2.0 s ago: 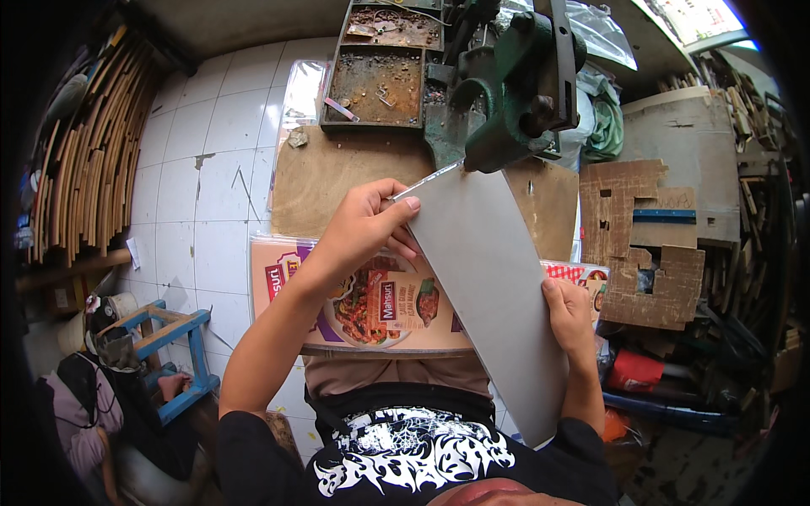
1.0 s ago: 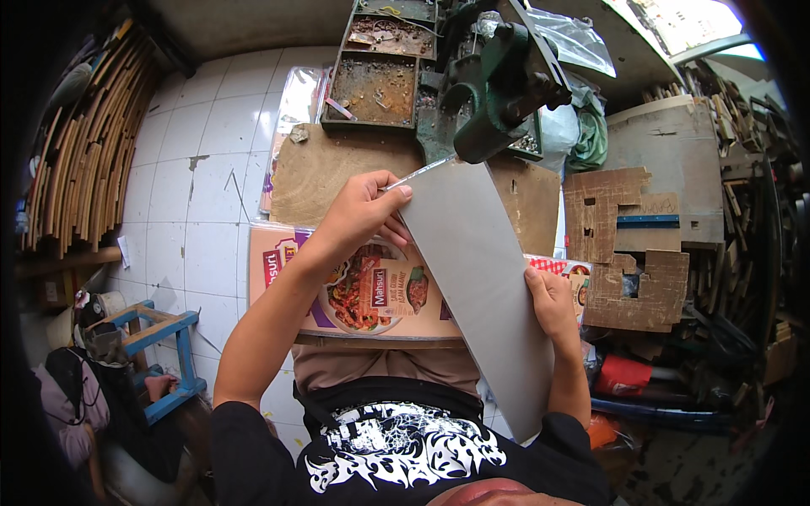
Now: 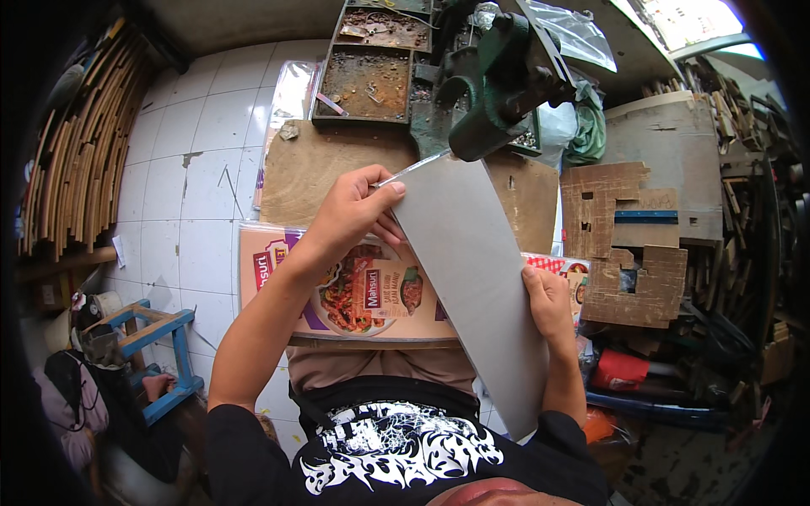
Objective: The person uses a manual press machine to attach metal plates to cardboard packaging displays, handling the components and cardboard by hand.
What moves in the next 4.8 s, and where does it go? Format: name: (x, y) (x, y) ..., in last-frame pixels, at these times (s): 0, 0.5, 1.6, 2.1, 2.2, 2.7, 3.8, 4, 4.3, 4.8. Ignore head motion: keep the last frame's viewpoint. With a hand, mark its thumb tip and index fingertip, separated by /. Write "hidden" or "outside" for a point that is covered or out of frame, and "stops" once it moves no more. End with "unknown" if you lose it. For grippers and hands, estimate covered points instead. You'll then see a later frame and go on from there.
Mahsuri printed display card with grey back: (476, 275) (478, 275) (478, 275) (478, 275) (478, 274) (477, 279) (477, 295) stops
left hand: (405, 183)/(402, 197) (405, 185)/(402, 197) (405, 187)/(403, 200) (406, 188)/(400, 199) (407, 188)/(401, 199) (406, 190)/(400, 200) (409, 228)/(405, 229) stops
right hand: (529, 266)/(533, 292) (529, 266)/(534, 292) (530, 268)/(532, 293) (529, 268)/(532, 293) (529, 268)/(532, 293) (528, 269)/(532, 293) (474, 158)/(467, 128) (476, 131)/(458, 119) (453, 163)/(447, 117) (484, 165)/(468, 129)

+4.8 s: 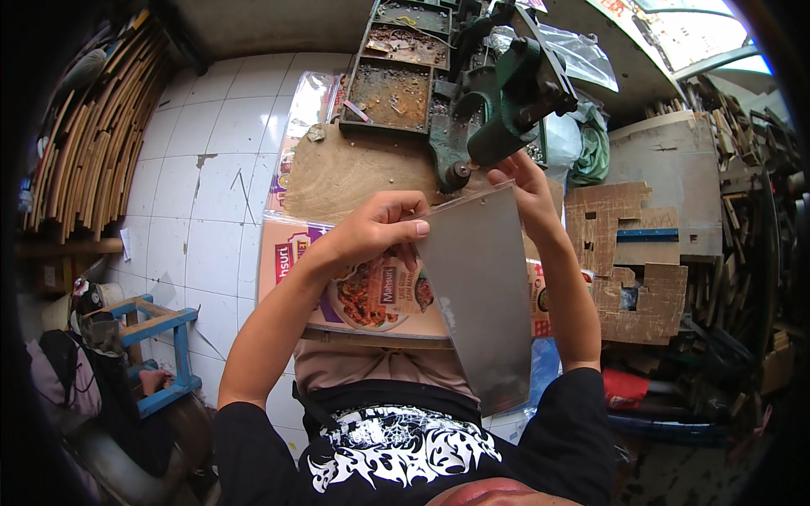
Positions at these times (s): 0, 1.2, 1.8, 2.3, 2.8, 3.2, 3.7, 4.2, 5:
Mahsuri printed display card with grey back: (485, 291) (504, 276) (502, 276) stops
left hand: (432, 227)/(425, 232) (448, 189)/(444, 198) stops
right hand: (497, 173)/(483, 140) (518, 241)/(532, 201) stops

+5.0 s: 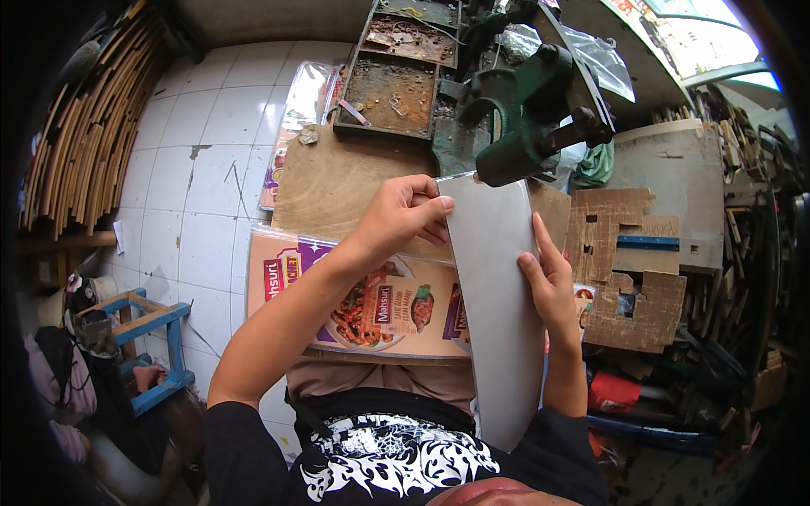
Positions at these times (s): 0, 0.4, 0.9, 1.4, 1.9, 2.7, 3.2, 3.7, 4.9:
Mahsuri printed display card with grey back: (501, 301) (502, 301) (500, 301) (498, 303) (496, 305) (566, 372) (545, 379) (513, 379) (419, 297)
left hand: (450, 201)/(445, 209) (452, 199)/(447, 207) (451, 201)/(446, 210) (450, 202)/(446, 210) (450, 202)/(442, 212) (439, 186)/(447, 215) (452, 204)/(477, 228) (488, 305)/(489, 285) (188, 287)/(194, 275)
right hand: (522, 255)/(534, 218) (523, 254)/(535, 218) (522, 254)/(535, 219) (521, 254)/(534, 218) (520, 255)/(533, 218) (577, 339)/(531, 372) (555, 360)/(509, 392) (505, 366)/(478, 402) (600, 340)/(595, 314)

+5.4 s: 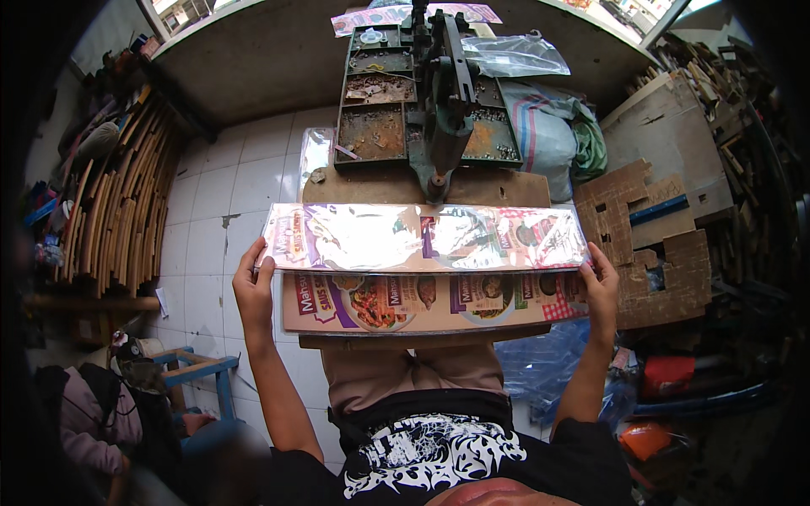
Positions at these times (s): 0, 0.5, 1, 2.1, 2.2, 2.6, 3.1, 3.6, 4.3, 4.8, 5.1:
left hand: (267, 257)/(261, 239) (277, 258)/(269, 234) (277, 251)/(273, 239) (274, 258)/(274, 250) (281, 266)/(278, 260) (298, 277)/(287, 275) (289, 296)/(276, 287) (284, 268)/(277, 255) (290, 297)/(285, 297) (291, 302)/(269, 290) (348, 293)/(328, 256)
right hand: (582, 263)/(588, 244) (591, 261)/(598, 241) (585, 263)/(599, 246) (584, 253)/(581, 244) (586, 259)/(583, 249) (587, 270)/(577, 265) (579, 275)/(570, 271) (582, 250)/(576, 243) (585, 280)/(574, 282) (585, 284)/(578, 285) (559, 230)/(557, 217)

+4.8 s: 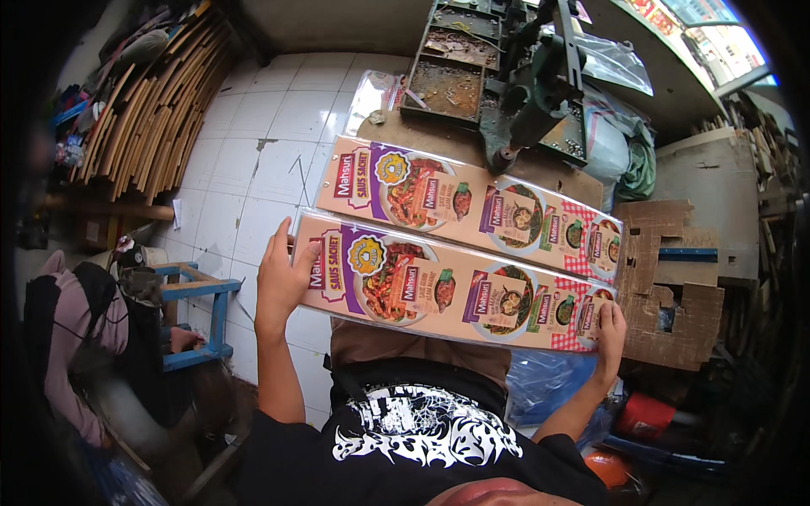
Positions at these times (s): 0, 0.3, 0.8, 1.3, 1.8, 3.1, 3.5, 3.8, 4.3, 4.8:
left hand: (315, 244)/(293, 226) (380, 249)/(368, 205) (401, 250)/(393, 219) (407, 254)/(398, 223) stops
right hand: (607, 303)/(600, 302) (603, 244)/(604, 230) (565, 141)/(567, 137) (566, 137)/(564, 135) (587, 116)/(579, 115) (510, 151)/(510, 154) (507, 155)/(505, 156) (549, 169)/(538, 164) (609, 304)/(616, 301) (610, 302)/(609, 301)

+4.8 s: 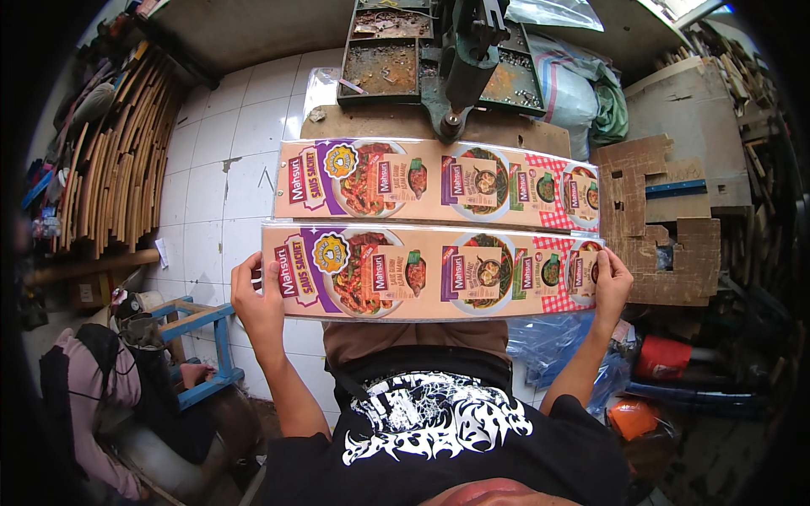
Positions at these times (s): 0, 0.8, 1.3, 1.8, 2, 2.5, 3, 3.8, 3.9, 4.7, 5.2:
Mahsuri printed display card with grey back: (435, 271) (435, 272) (441, 273) (445, 274) (442, 271) (442, 257) (442, 282) (505, 236) (505, 236) (499, 231) (500, 231)
left hand: (272, 263)/(259, 255) (268, 266)/(257, 256) (268, 264)/(258, 255) (251, 271)/(247, 255) (240, 267)/(244, 251) (215, 285)/(223, 210) (309, 235)/(304, 207) (427, 156)/(435, 152) stops
right hand: (602, 253)/(602, 252) (601, 264)/(607, 263) (631, 268)/(622, 267) (651, 270)/(640, 269) (643, 263)/(633, 263) (681, 309)/(660, 316) (659, 303)/(645, 311) (563, 259)/(553, 279) (564, 254)/(553, 275) stops

